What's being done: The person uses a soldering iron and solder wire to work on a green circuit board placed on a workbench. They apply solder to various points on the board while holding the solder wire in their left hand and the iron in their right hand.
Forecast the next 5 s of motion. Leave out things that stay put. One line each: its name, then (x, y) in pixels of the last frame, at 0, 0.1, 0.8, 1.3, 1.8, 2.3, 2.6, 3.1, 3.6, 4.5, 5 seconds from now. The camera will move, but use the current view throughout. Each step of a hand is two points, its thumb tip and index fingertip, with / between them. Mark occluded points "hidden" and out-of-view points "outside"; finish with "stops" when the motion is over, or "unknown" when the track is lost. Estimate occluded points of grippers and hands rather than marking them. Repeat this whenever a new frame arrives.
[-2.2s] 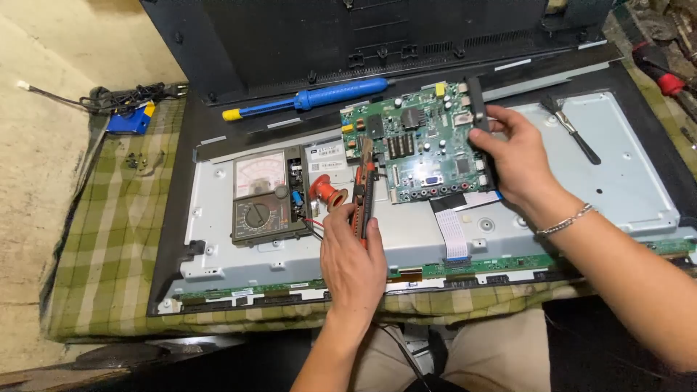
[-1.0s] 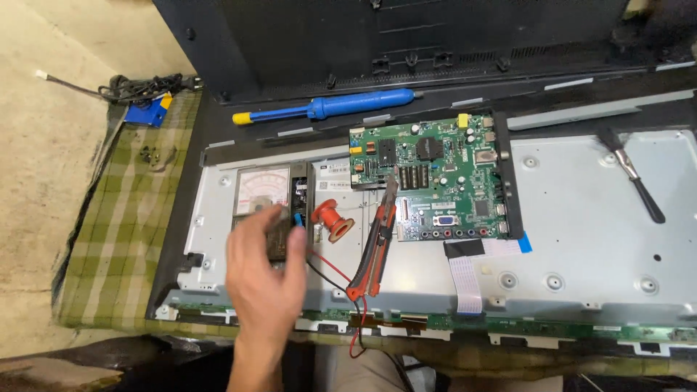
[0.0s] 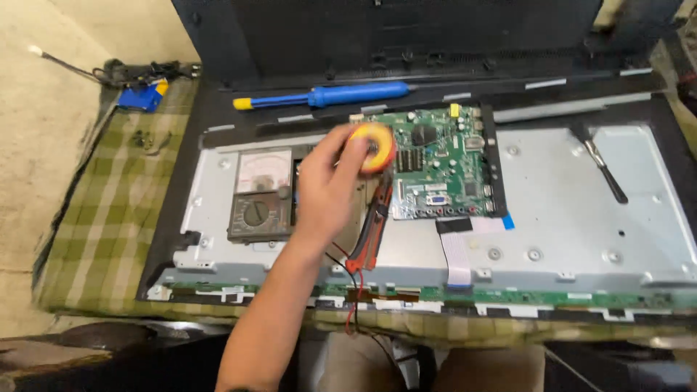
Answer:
red and yellow solder wire spool: (372, 148) (396, 119) (412, 121) (410, 124) (383, 121) (388, 128) (388, 128) (388, 128) stops
orange soldering iron: hidden outside (473, 81) (497, 74) (584, 63) (545, 90) (531, 96) stops
left hand: (355, 138)/(371, 126) (383, 107)/(398, 103) (401, 89)/(422, 107) (423, 136)/(411, 110) (391, 132)/(388, 114) (395, 140)/(393, 128) (394, 141)/(394, 128) (397, 141)/(397, 128) stops

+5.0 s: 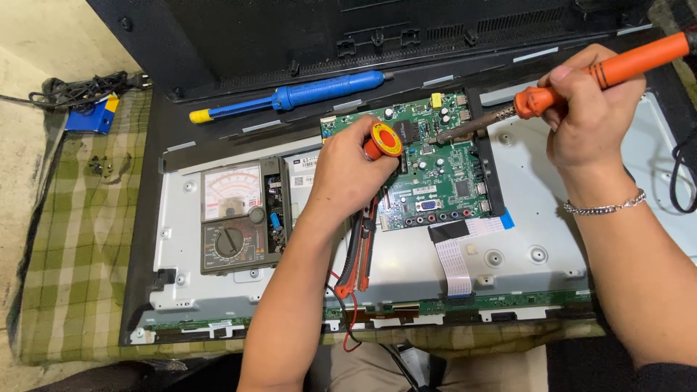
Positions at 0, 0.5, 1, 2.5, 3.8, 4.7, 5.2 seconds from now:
red and yellow solder wire spool: (382, 142) (382, 142) (383, 142) (386, 145) (385, 145) (392, 147) (397, 149)
left hand: (392, 160)/(388, 146) (392, 161)/(389, 148) (392, 161)/(389, 146) (396, 163)/(389, 147) (391, 164)/(386, 152) (399, 167)/(394, 150) (405, 168)/(398, 148)

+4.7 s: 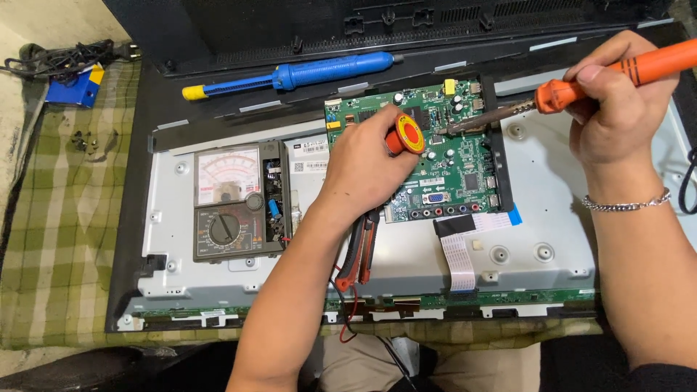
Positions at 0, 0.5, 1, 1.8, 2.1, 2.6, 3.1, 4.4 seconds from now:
red and yellow solder wire spool: (405, 135) (409, 137) (414, 140) (409, 134) (407, 134) (409, 136) (409, 132) (420, 138)
left hand: (412, 156)/(407, 138) (418, 158)/(411, 136) (419, 160)/(412, 137) (416, 155)/(407, 130) (414, 151)/(406, 127) (414, 154)/(406, 128) (416, 149)/(405, 129) (425, 152)/(419, 129)
right hand: (588, 75)/(583, 78) (587, 74)/(582, 78) (588, 73)/(583, 76) (591, 73)/(581, 78) (595, 72)/(588, 77) (589, 73)/(585, 78) (604, 68)/(596, 77) (597, 70)/(589, 77)

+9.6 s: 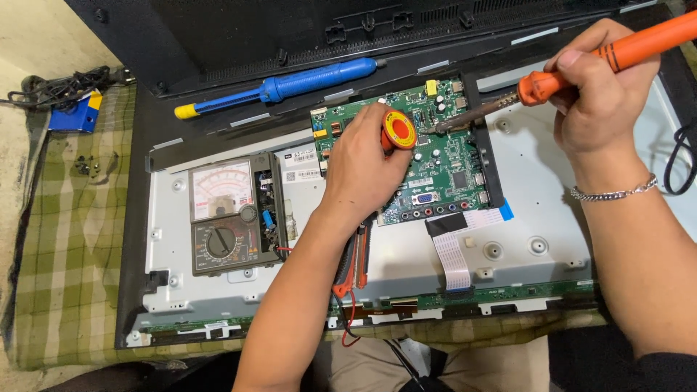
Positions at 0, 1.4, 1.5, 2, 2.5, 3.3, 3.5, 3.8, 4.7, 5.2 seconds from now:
red and yellow solder wire spool: (396, 132) (396, 131) (396, 131) (396, 131) (396, 132) (382, 119) (379, 119) (378, 113) (394, 118) (362, 105)
orange soldering iron: (538, 88) (537, 87) (537, 87) (539, 87) (545, 86) hidden hidden hidden (478, 89) (539, 55)
left hand: (406, 148)/(395, 124) (406, 148)/(395, 125) (407, 148)/(395, 124) (407, 148)/(396, 123) (406, 150)/(394, 125) (413, 122)/(392, 108) (411, 121)/(392, 110) (403, 134)/(395, 109) (418, 142)/(403, 104) (391, 123)/(374, 92)
right hand: (569, 57)/(563, 68) (566, 56)/(563, 68) (565, 59)/(563, 68) (570, 56)/(567, 66) (577, 56)/(575, 66) outside outside outside (461, 123)/(460, 108) (536, 95)/(545, 62)

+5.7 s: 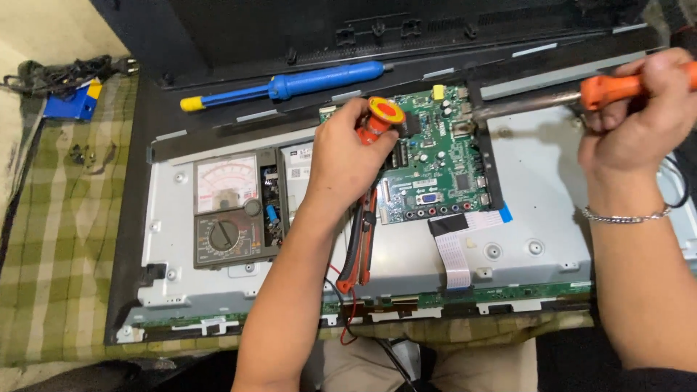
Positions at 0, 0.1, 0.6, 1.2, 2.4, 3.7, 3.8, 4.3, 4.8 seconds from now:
red and yellow solder wire spool: (380, 118) (383, 120) (391, 123) (395, 126) stops
orange soldering iron: (600, 93) (588, 101) (560, 112) (554, 113) (551, 113) stops
right hand: (655, 69)/(638, 81) (642, 72)/(630, 85) (601, 82)/(592, 97) (591, 81)/(582, 100) (585, 86)/(574, 98) (588, 87)/(574, 100) (586, 87)/(572, 100) stops

